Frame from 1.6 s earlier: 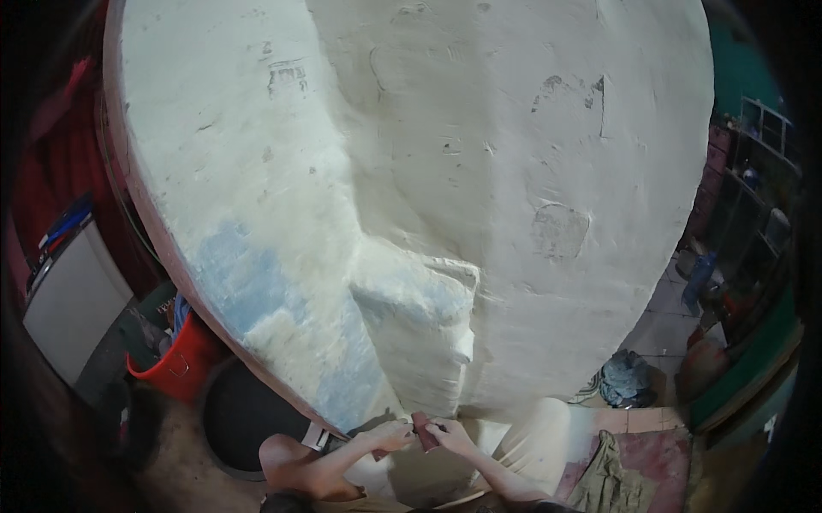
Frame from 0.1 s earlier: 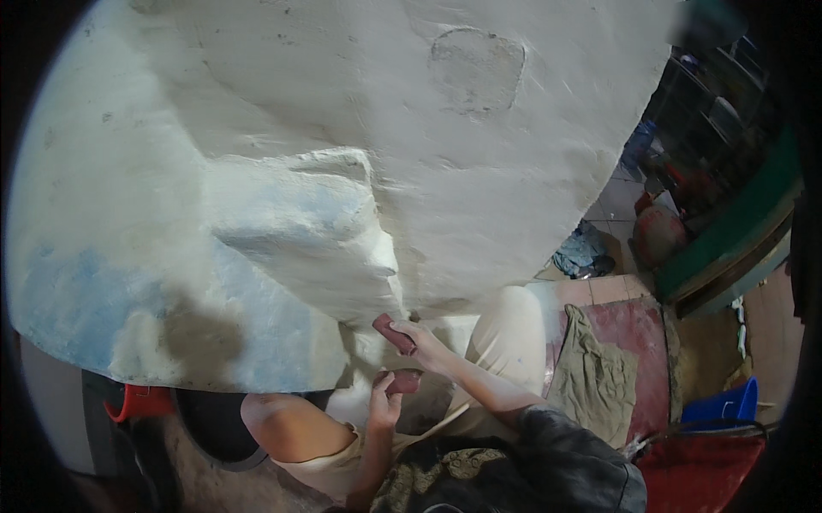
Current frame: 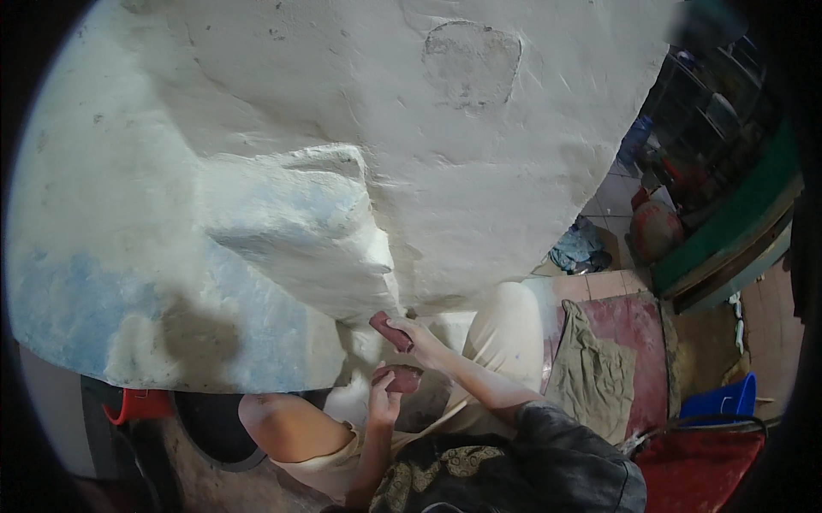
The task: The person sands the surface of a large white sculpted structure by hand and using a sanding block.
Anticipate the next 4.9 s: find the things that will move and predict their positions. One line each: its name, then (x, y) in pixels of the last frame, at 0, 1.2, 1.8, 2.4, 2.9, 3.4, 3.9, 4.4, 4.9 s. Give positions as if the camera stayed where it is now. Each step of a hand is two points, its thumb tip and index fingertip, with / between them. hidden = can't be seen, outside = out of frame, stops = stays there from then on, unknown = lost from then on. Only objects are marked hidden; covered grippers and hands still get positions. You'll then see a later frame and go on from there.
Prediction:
folded reddish-brown sandpaper: (390, 331) (536, 232) (566, 214) (636, 102) (548, 236) (572, 177) (604, 68) (500, 262) (571, 92)
small dark red sandpaper piece: (401, 378) (417, 387) (409, 390) (405, 386) (402, 387) (406, 387) (403, 387) (405, 383) (403, 380)
left hand: (392, 374)/(386, 363) (405, 377)/(405, 373) (413, 385)/(415, 382) (412, 383)/(416, 380) (412, 386)/(413, 379) (411, 383)/(413, 381) (408, 385)/(410, 382) (411, 377)/(412, 375) (408, 377)/(409, 374)
right hand: (391, 323)/(386, 327) (518, 236)/(538, 232) (543, 219)/(580, 195) (598, 134)/(650, 108) (527, 238)/(559, 220) (539, 186)/(579, 156) (571, 58)/(647, 36) (490, 256)/(521, 237) (547, 90)/(598, 48)

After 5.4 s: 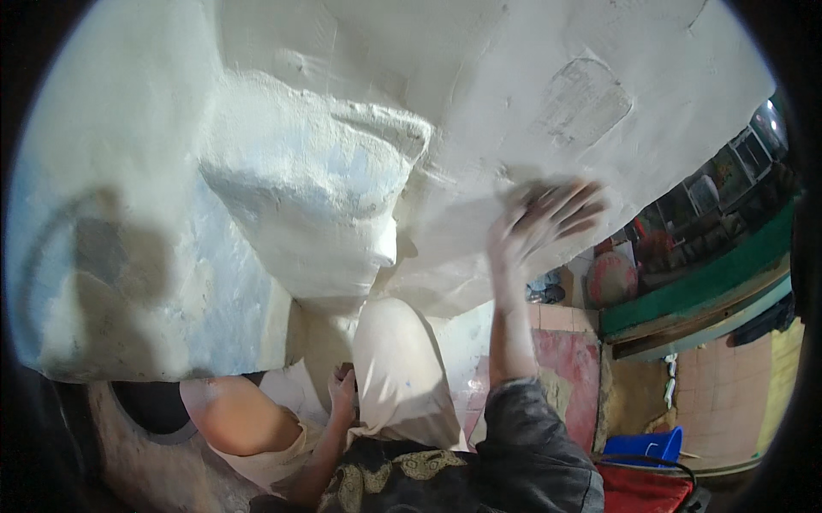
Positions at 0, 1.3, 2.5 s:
folded reddish-brown sandpaper: (533, 199) (449, 274) hidden
right hand: (523, 192)/(586, 179) (437, 271)/(472, 257) (434, 323)/(453, 300)

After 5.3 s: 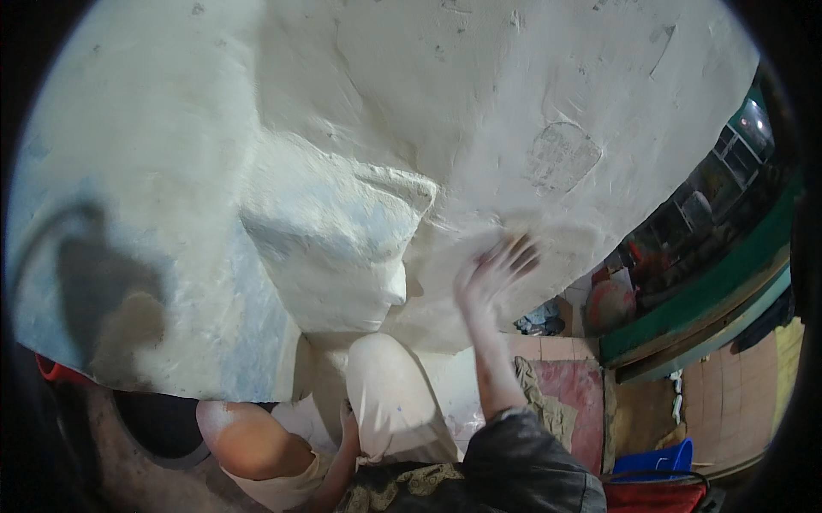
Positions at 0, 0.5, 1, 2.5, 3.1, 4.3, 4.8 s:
folded reddish-brown sandpaper: (492, 255) (624, 137) (483, 269) (473, 287) (499, 249) (557, 60) (445, 271)
right hand: (472, 249)/(519, 228) (605, 128)/(664, 120) (468, 261)/(519, 244) (464, 274)/(500, 252) (489, 236)/(532, 211) (525, 53)/(591, 9) (428, 263)/(458, 232)

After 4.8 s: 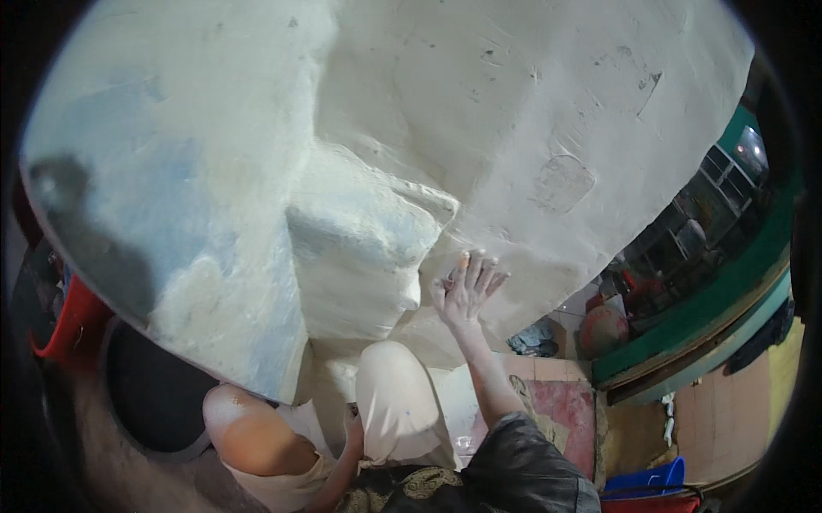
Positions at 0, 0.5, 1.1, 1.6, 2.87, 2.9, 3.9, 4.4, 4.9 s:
folded reddish-brown sandpaper: (452, 281) (547, 110) (487, 195) (451, 278) (467, 211) (467, 210) (459, 222) (466, 205) (500, 210)
right hand: (436, 273)/(465, 245) (511, 106)/(569, 71) (474, 184)/(531, 152) (440, 278)/(462, 250) (449, 224)/(481, 188) (448, 224)/(479, 188) (412, 266)/(439, 231) (433, 237)/(470, 214) (500, 242)/(499, 212)

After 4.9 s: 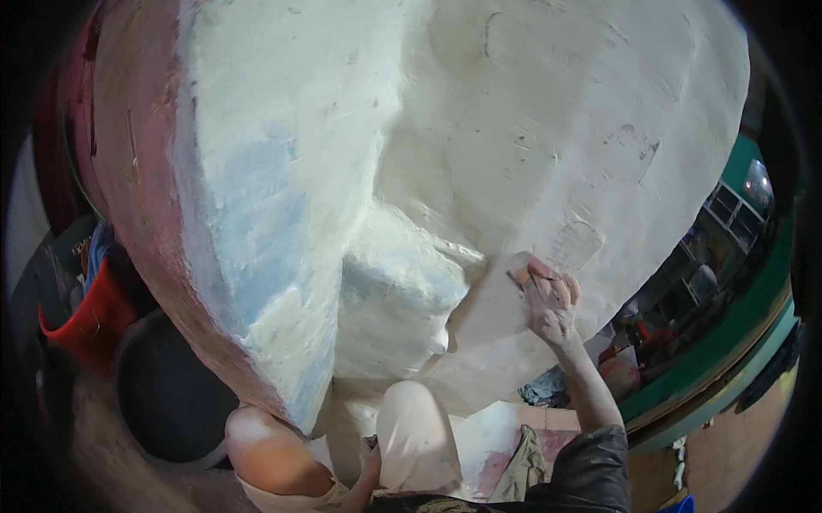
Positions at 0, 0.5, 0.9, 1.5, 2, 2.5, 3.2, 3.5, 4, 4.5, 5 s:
folded reddish-brown sandpaper: (524, 271) (410, 171) (529, 270) (522, 271) (516, 257) (463, 211) (473, 189) (545, 273) (515, 279) (508, 218) (496, 226)
small dark red sandpaper piece: (371, 442) (387, 448) (377, 447) (381, 447) (389, 451) (386, 452) (386, 455) (381, 450) (382, 452) (391, 450) (388, 448)
right hand: (523, 299)/(523, 273) (411, 233)/(385, 192) (533, 294)/(512, 270) (525, 297)/(498, 273) (527, 293)/(501, 272) (471, 256)/(442, 223) (473, 237)/(449, 200) (544, 300)/(528, 277) (506, 308)/(494, 281) (466, 269)/(492, 227) (489, 250)/(505, 225)

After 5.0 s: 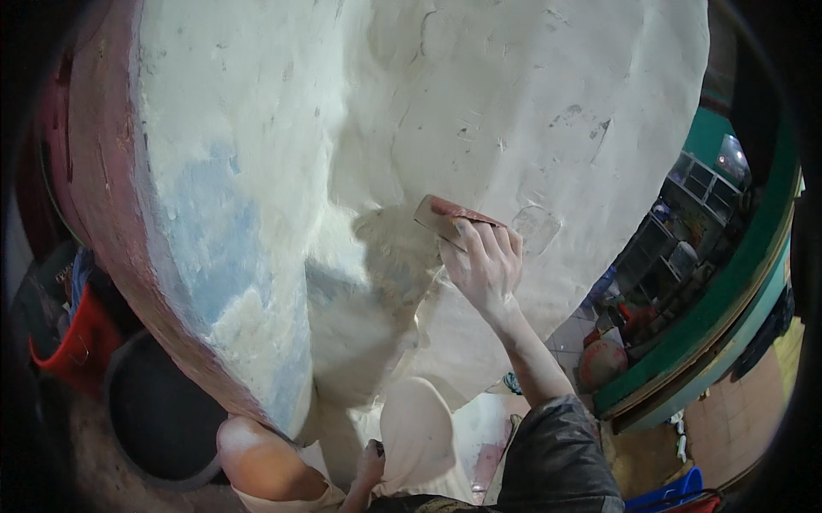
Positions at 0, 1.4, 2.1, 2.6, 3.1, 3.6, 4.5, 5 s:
folded reddish-brown sandpaper: (452, 218) (471, 122) (540, 13) (519, 34) (407, 111) (481, 79) (501, 167) (543, 141)
right hand: (448, 242)/(460, 216) (481, 86)/(480, 31) (530, 13)/outside (501, 26)/(505, 5) (438, 78)/(439, 50) (474, 76)/(459, 51) (495, 168)/(481, 135) (522, 148)/(514, 114)

